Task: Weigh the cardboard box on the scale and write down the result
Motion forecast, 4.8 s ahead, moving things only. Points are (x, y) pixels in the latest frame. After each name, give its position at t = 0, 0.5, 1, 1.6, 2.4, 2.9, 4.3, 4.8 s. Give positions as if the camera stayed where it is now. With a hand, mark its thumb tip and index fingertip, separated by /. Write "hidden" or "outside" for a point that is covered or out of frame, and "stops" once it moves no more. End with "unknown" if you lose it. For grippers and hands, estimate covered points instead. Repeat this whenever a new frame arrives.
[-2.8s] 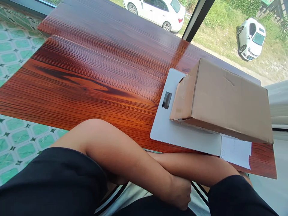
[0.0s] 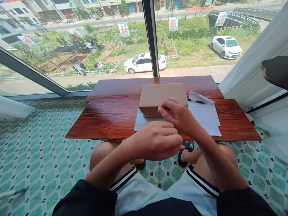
brown cardboard box: (162, 98) (162, 98) (164, 100) (165, 100) (157, 96) (139, 93) (108, 97) (110, 99)
left hand: (181, 144)/(174, 148) (139, 99)/(137, 88) (145, 101)/(142, 95) (147, 102)/(143, 95) (138, 101)/(134, 93) (119, 98)/(115, 91) (84, 97)/(84, 92) (89, 98)/(87, 92)
right hand: (161, 108)/(161, 113) (190, 97)/(190, 88) (186, 98)/(186, 93) (185, 101)/(187, 92) (178, 96)/(181, 87) (159, 89)/(161, 81) (127, 97)/(135, 90) (127, 99)/(135, 92)

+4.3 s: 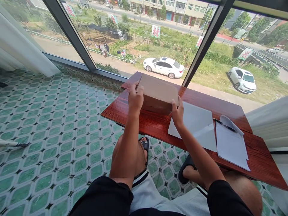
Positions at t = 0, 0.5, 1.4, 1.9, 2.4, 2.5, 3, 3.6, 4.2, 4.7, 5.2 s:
brown cardboard box: (158, 94) (157, 96) (154, 98) stops
black pen: (225, 125) (225, 125) (225, 125) (225, 125) (225, 125) (225, 125) (225, 125) (225, 125) (225, 125) (221, 123) (219, 123)
left hand: (142, 87)/(140, 82) (143, 89)/(141, 83) (137, 96)/(134, 83) (139, 96)/(139, 87) (152, 91)/(158, 83) (159, 92)/(165, 84) (182, 105)/(189, 98) (198, 124)/(208, 121) (209, 144)/(218, 144) (230, 170)/(233, 170) (229, 171)/(237, 173)
right hand: (173, 100)/(177, 96) (173, 102)/(176, 98) (165, 102)/(172, 97) (164, 102)/(172, 96) (173, 103)/(174, 97) (178, 104)/(176, 97) (197, 113)/(190, 113) (212, 125)/(208, 127) (223, 125)/(220, 126) (223, 127)/(223, 124) (224, 127)/(224, 126)

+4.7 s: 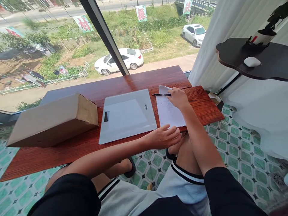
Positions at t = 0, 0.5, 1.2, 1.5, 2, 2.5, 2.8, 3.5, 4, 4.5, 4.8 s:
black pen: (164, 95) (163, 95) (177, 94) (176, 96) (173, 96) (175, 95) (173, 95) (178, 94) (164, 95) stops
left hand: (174, 138)/(179, 135) (178, 137)/(184, 135) (177, 138)/(185, 135) (176, 138)/(185, 135) (176, 138)/(185, 135) (176, 138)/(185, 135) (177, 138)/(185, 135) (177, 138)/(184, 135) (176, 138)/(185, 134) (176, 139)/(184, 135) (170, 139)/(178, 135)
right hand: (167, 97)/(167, 93) (168, 96)/(169, 95) (165, 89)/(167, 95) (161, 98)/(168, 101) (163, 98)/(167, 102) (164, 97)/(168, 102) (164, 97)/(168, 102) (166, 94)/(169, 99) (170, 94)/(169, 91) (172, 97)/(172, 95) (170, 95)/(172, 93)

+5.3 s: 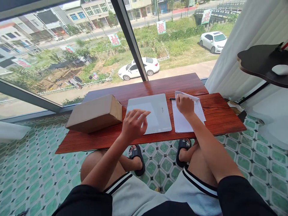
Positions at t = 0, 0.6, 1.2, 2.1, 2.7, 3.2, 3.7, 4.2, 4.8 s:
brown cardboard box: (95, 113) (95, 113) (95, 113) (96, 115) (97, 114) (96, 114) (91, 112) (94, 107) (113, 102)
left hand: (144, 119)/(150, 113) (106, 112)/(111, 109) (81, 117)/(87, 112) (74, 119)/(69, 116) (79, 119)/(74, 117) (76, 120)/(72, 117) (70, 119)/(62, 116) (75, 115)/(65, 111) (94, 111)/(86, 103)
right hand: (178, 96)/(179, 102) (171, 100)/(174, 105) (171, 100)/(174, 106) (109, 108)/(122, 99) (107, 110)/(112, 104) (107, 109)/(112, 103) (106, 108)/(110, 101) (113, 105)/(116, 99) (132, 101)/(134, 94)

